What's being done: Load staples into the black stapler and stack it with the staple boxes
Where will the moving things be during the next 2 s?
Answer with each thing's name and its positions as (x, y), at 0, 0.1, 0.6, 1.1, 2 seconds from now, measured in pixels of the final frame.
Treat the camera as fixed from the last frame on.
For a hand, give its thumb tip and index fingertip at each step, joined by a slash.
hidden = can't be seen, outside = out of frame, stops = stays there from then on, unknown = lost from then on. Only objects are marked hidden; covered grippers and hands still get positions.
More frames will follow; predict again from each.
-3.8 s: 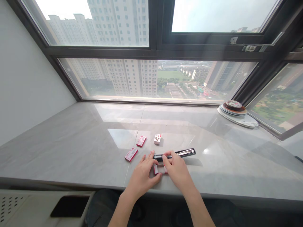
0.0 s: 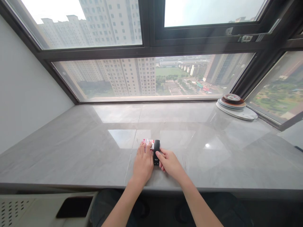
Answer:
black stapler: (157, 152) (150, 151) (127, 148) stops
pink staple box: (144, 142) (138, 142) hidden hidden (118, 142)
small white staple box: (151, 143) (145, 143) (123, 140) stops
left hand: (151, 152)/(153, 143) (146, 153)/(148, 144) (122, 148)/(125, 141) (122, 147)/(125, 140) (157, 162)/(159, 151)
right hand: (157, 152)/(156, 149) (151, 151)/(149, 149) (126, 151)/(127, 147) (127, 150)/(128, 144) (172, 160)/(171, 147)

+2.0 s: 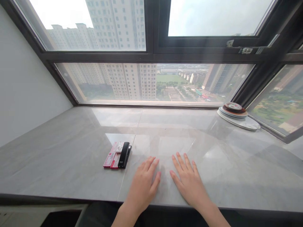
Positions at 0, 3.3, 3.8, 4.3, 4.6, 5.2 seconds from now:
black stapler: (125, 155) (125, 155) (125, 155) (125, 155) (125, 155) (138, 151)

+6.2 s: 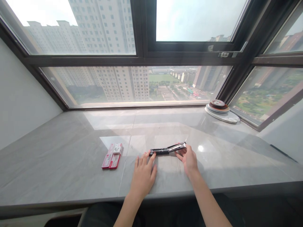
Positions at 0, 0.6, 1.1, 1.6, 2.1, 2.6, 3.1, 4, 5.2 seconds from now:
black stapler: (168, 150) (167, 150) (167, 150) (167, 150) (167, 150) (167, 150) (169, 153) (167, 155) (161, 156)
pink staple box: (114, 161) (125, 166) (162, 168) (160, 169) (158, 170) (163, 173) (159, 173) stops
left hand: (154, 165)/(157, 154) (126, 170)/(126, 163) (159, 173)/(162, 159) (156, 173)/(158, 158) (156, 174)/(158, 160) (155, 166)/(157, 163) (158, 162)/(156, 157) (159, 163)/(156, 158) (151, 162)/(154, 157)
right hand: (186, 144)/(179, 144) (179, 162)/(176, 161) (167, 164)/(174, 172) (168, 164)/(169, 167) (168, 165)/(168, 167) (168, 175)/(167, 168) (161, 158)/(159, 158) (162, 158)/(160, 156) (166, 158)/(165, 157)

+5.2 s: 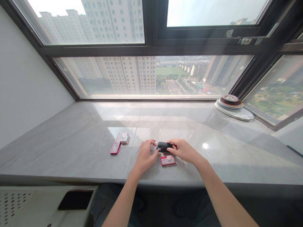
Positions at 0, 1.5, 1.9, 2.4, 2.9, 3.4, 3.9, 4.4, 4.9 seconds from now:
black stapler: (165, 147) (166, 151) (166, 152) (167, 151) (166, 152) (167, 151) (167, 153) (167, 152) (205, 145)
pink staple box: (116, 148) (137, 159) (161, 157) (160, 157) (160, 157) hidden hidden hidden hidden
pink staple box: (119, 137) (119, 137) (119, 137) (119, 137) (135, 157) (161, 155) (161, 157) (162, 156) (202, 149)
small white staple box: (125, 138) (125, 138) (125, 138) (125, 138) (125, 138) (125, 138) (135, 139) (160, 145) (195, 137)
left hand: (156, 152)/(158, 147) (140, 166)/(139, 152) (164, 165)/(165, 154) (118, 137)/(122, 131) (135, 161)/(135, 152) (165, 166)/(164, 150) (136, 136)/(135, 134) (159, 144)/(160, 140) (197, 138)/(189, 134)
right hand: (170, 149)/(169, 148) (167, 151)/(168, 151) (167, 152)/(169, 155) (168, 152)/(169, 155) (167, 152)/(168, 154) (168, 151)/(169, 154) (164, 168)/(169, 150) (164, 166)/(163, 152) (205, 158)/(202, 153)

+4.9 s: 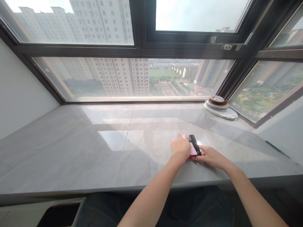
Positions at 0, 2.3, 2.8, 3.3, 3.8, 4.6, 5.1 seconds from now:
black stapler: (195, 145) (208, 144) stops
pink staple box: (192, 149) (203, 148) stops
small white staple box: (186, 138) (196, 138) stops
left hand: (187, 139)/(180, 135) (160, 191)/(170, 193) (149, 159)/(150, 148) (151, 160)/(150, 147) unknown
right hand: (195, 159)/(192, 154) (172, 158)/(169, 152) (164, 159)/(163, 147) stops

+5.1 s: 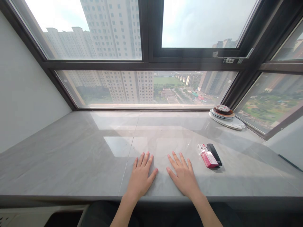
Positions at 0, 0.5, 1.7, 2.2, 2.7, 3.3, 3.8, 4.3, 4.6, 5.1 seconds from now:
black stapler: (215, 155) (215, 155) (165, 157) (174, 160) (173, 159) (173, 160) (163, 161) (165, 161) (170, 162) (170, 162)
pink staple box: hidden hidden hidden hidden (153, 161) (156, 162) (161, 174) stops
pink staple box: (210, 159) (210, 159) (159, 159) (150, 157) (133, 155) (126, 164) stops
small white staple box: (202, 148) (202, 148) (159, 148) (155, 147) stops
left hand: (156, 169)/(155, 156) (156, 169)/(155, 156) (152, 159)/(152, 153) (153, 158)/(147, 149) (137, 154)/(132, 147) (160, 162)/(157, 150) (162, 181)/(163, 168) (158, 180)/(160, 167) (154, 180)/(157, 171) (154, 180)/(156, 173)

